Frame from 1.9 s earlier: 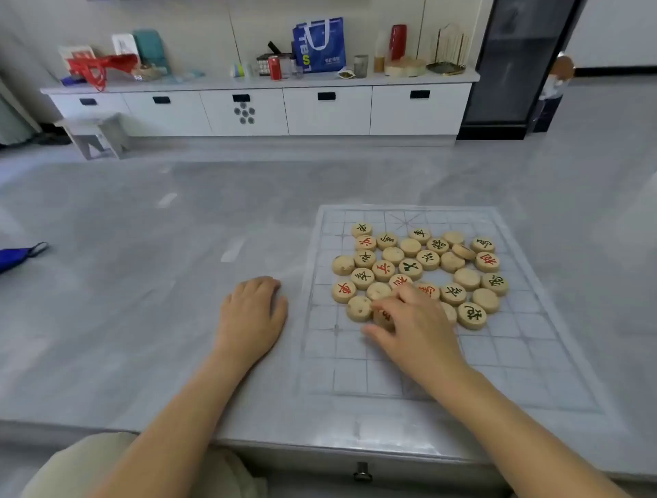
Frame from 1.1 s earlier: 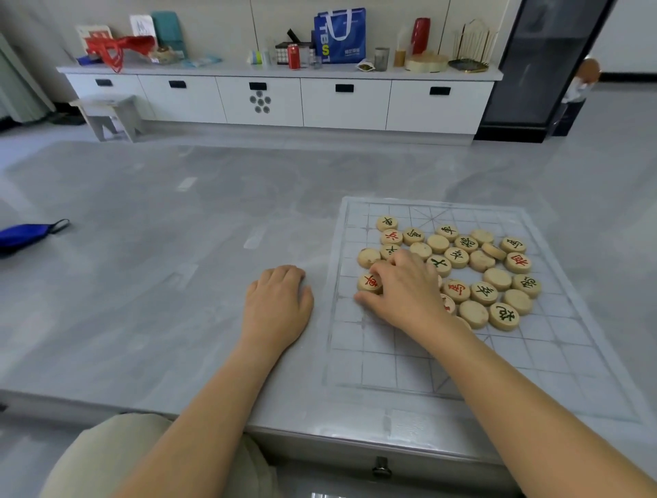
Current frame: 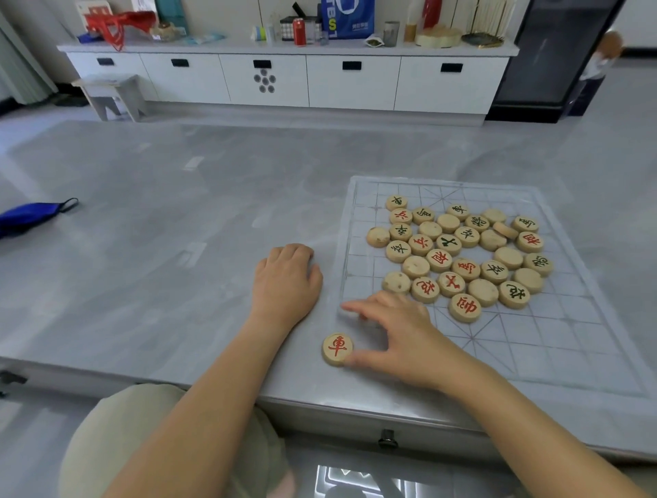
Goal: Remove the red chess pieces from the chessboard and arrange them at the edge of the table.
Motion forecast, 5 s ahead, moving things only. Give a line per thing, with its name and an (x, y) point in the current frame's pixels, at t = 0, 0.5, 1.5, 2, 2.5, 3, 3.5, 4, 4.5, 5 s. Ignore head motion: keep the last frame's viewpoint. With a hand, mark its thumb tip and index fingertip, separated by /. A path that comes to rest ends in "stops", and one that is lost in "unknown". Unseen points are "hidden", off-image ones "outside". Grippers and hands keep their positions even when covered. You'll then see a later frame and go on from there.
red advisor chess piece: (396, 282) (392, 282) (386, 294) (397, 315) (408, 335) (406, 355) stops
red horse chess piece: (416, 267) (416, 267) (416, 267) (416, 267) (416, 267) (416, 267) (416, 267) (418, 267) (398, 266) (419, 281)
left hand: (312, 264)/(307, 257) (311, 263)/(307, 256) (311, 263)/(307, 255) (311, 264)/(307, 255) (311, 263)/(307, 256) (312, 263)/(307, 258) (311, 265)/(309, 259) (417, 266)/(420, 252) (400, 269)/(403, 255) (427, 292)/(422, 264)
right hand: (340, 355)/(335, 299) (398, 287)/(411, 291) (387, 302)/(383, 275) (394, 327)/(396, 301) (408, 353)/(408, 327) (403, 375)/(415, 344) (443, 365)/(437, 322) (553, 278)/(531, 287) (543, 290)/(519, 300) (520, 301)/(514, 311)

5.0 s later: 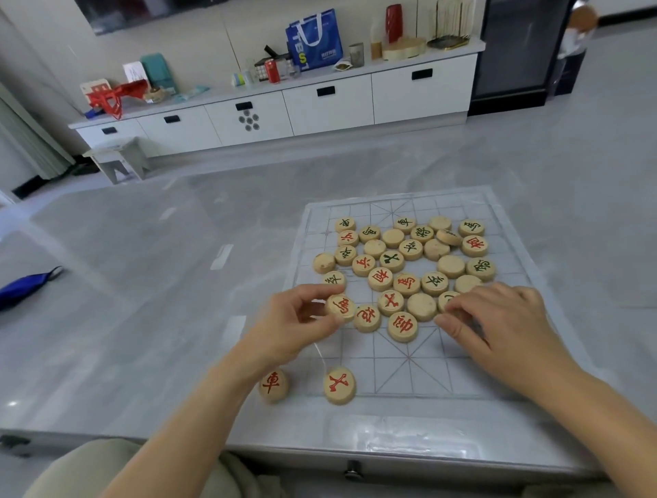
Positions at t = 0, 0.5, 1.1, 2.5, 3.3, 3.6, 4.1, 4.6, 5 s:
red horse chess piece: (341, 307) (407, 352) (547, 394) (541, 396) stops
red elephant chess piece: (380, 278) (380, 278) (380, 278) (383, 301) (378, 385) (335, 371) (305, 381) (345, 379) (309, 385)
left hand: (347, 318)/(345, 289) (414, 369)/(415, 336) (569, 413)/(555, 369) (391, 321)/(384, 291) (378, 403)/(381, 364) (334, 394)/(337, 361) (305, 401)/(310, 368) (343, 403)/(350, 363) (310, 402)/(315, 368)
right hand: (441, 315)/(452, 323) (535, 246)/(518, 265) (558, 246)/(562, 285) (531, 259)/(523, 284) (511, 271)/(503, 292) (508, 271)/(505, 291) (497, 279)/(497, 297) stops

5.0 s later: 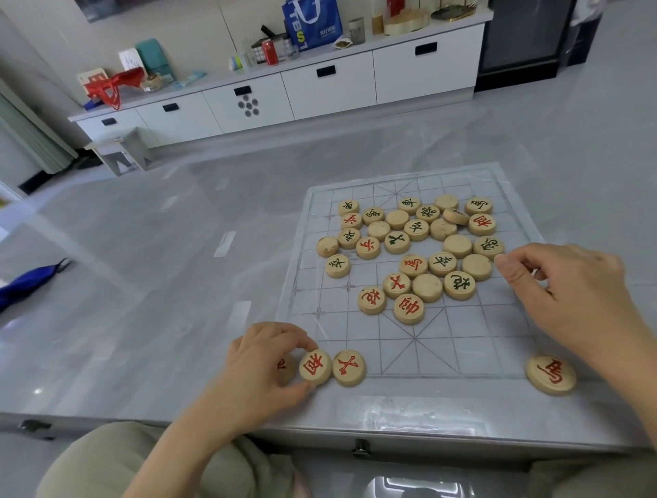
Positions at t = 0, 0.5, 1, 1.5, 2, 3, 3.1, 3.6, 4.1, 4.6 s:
red advisor chess piece: (349, 367) (380, 365) stops
red elephant chess piece: (315, 367) (347, 370) stops
red chariot chess piece: (427, 286) (427, 286) (427, 286) (427, 286) (428, 277) (453, 300) (473, 290) (608, 361) (601, 370) (601, 370)
left hand: (317, 384)/(321, 351) (348, 383)/(354, 347) (366, 390)/(365, 339) (396, 297)/(385, 265) (439, 282)/(432, 256) (451, 305)/(463, 293) (449, 299)/(455, 284) (268, 267)/(278, 262) (353, 293)/(355, 280) (392, 313)/(367, 293)
right hand: (504, 255)/(502, 271) (504, 257)/(504, 272) (502, 258)/(502, 275) (503, 257)/(502, 275) (509, 255)/(505, 272) (444, 315)/(447, 283) (470, 303)/(472, 275) (605, 387)/(592, 359) (563, 302)/(534, 266) (514, 304)/(483, 267)

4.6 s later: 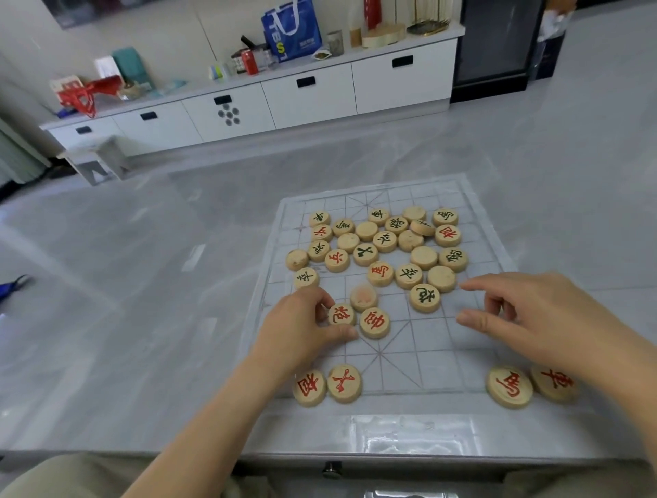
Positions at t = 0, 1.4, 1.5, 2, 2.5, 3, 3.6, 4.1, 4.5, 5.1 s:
red general chess piece: (374, 322) (380, 383) stops
red advisor chess piece: (363, 298) (363, 298) (363, 298) (364, 296) (460, 363) (465, 382) (423, 385) stops
left hand: (358, 328)/(333, 307) (401, 407)/(402, 342) (392, 380)/(390, 318) (380, 301)/(362, 282) (483, 376)/(471, 335) (485, 400)/(481, 356) (439, 400)/(443, 356) (356, 303)/(350, 280) (323, 271)/(313, 245) (309, 271)/(306, 248)
right hand: (467, 318)/(445, 279) (478, 329)/(444, 285) (486, 331)/(445, 284) (465, 318)/(449, 283) (502, 263)/(502, 261) (500, 264)/(501, 255) (494, 267)/(496, 258) (492, 274)/(496, 266) (488, 277)/(491, 270) (464, 280)/(468, 270)

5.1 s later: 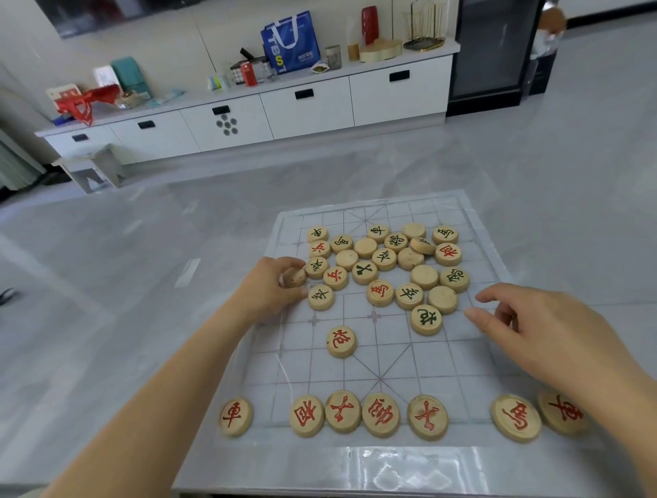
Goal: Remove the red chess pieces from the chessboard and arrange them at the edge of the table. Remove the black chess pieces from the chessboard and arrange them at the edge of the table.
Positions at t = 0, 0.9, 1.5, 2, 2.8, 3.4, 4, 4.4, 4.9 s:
red soldier chess piece: (294, 276) (432, 320) (426, 339) (516, 291) (510, 302) hidden hidden hidden hidden
black advisor chess piece: (422, 245) (422, 245) (422, 245) (422, 245) (422, 245) (422, 245) (411, 253) (364, 249) (361, 249)
left hand: (307, 288)/(304, 264) (420, 311)/(438, 312) (416, 345)/(412, 316) (303, 294)/(307, 282) (255, 277)/(248, 276) (263, 283)/(258, 274) stops
right hand: (468, 304)/(471, 292) (422, 345)/(417, 298) (427, 360)/(425, 330) (505, 296)/(518, 289) (502, 308)/(511, 289) (427, 257)/(428, 250) (400, 260)/(416, 247) (368, 264)/(358, 237) (371, 276)/(365, 231)

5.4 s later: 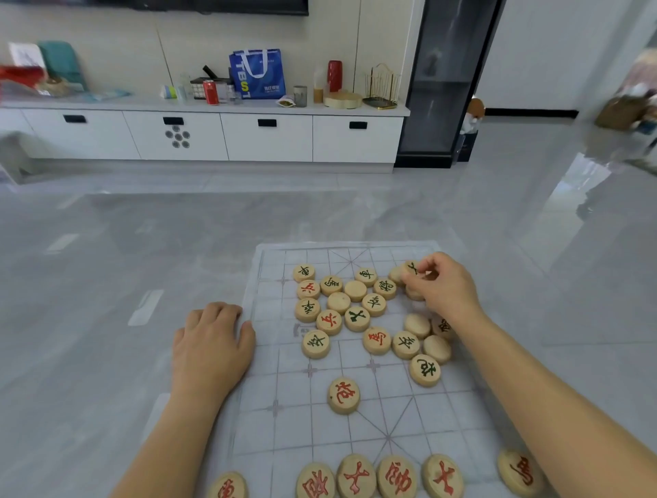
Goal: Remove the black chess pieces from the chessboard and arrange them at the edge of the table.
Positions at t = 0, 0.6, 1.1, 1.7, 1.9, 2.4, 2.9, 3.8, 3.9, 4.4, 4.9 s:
black advisor chess piece: (412, 270) (463, 264) (442, 270) (394, 242) (391, 248) stops
red soldier chess piece: (417, 324) (417, 324) (417, 324) (417, 324) (417, 324) (417, 324) (417, 324) (437, 313) (445, 316) (502, 322) (445, 357)
right hand: (402, 273)/(416, 272) (452, 268)/(464, 260) (434, 277)/(444, 265) (386, 245)/(396, 239) (387, 251)/(393, 244) (428, 285)/(428, 261) (432, 322)/(422, 312) (452, 326)/(423, 289) (460, 329)/(433, 292) (496, 322)/(513, 322) (435, 369)/(442, 355)

